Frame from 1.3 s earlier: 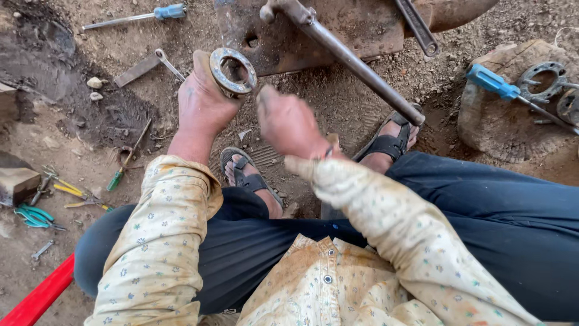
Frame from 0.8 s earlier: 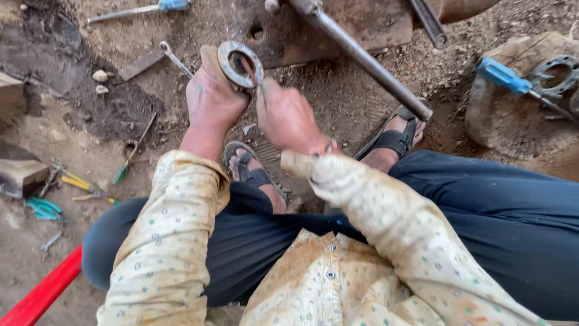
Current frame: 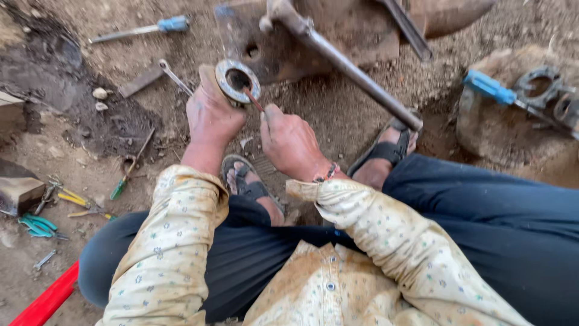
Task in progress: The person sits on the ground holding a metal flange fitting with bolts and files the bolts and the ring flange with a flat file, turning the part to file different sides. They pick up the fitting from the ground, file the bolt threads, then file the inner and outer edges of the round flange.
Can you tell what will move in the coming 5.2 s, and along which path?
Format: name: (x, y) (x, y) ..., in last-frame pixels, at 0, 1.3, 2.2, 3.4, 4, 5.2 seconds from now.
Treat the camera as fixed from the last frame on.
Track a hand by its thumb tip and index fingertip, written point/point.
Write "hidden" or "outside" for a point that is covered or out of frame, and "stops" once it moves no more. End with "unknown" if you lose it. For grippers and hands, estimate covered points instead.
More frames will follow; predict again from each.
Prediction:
round metal flange fitting: (236, 82) (230, 79) (230, 74) (220, 82) (218, 82) (215, 79)
thin orange flat file: (257, 105) (249, 81) hidden (237, 99) (239, 86) (239, 89)
left hand: (252, 89)/(218, 72) (243, 99)/(213, 66) (242, 99)/(214, 64) (226, 66)/(209, 62) (217, 65)/(204, 60) (219, 64)/(201, 54)
right hand: (261, 108)/(266, 111) (266, 101)/(269, 106) (264, 107)/(267, 114) (247, 104)/(253, 110) (244, 99)/(252, 106) (244, 93)/(250, 104)

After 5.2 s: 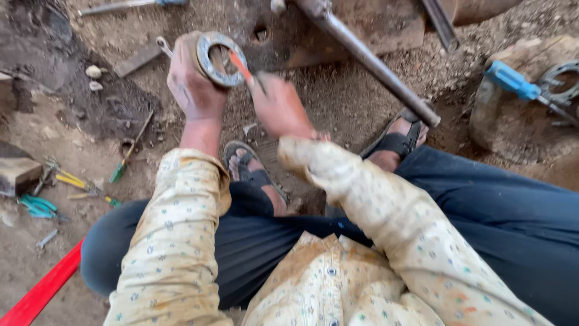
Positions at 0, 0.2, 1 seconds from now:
thin orange flat file: (245, 71) (241, 62) (246, 57)
left hand: (224, 42)/(205, 31) (231, 53)/(210, 38) (219, 30)/(204, 27)

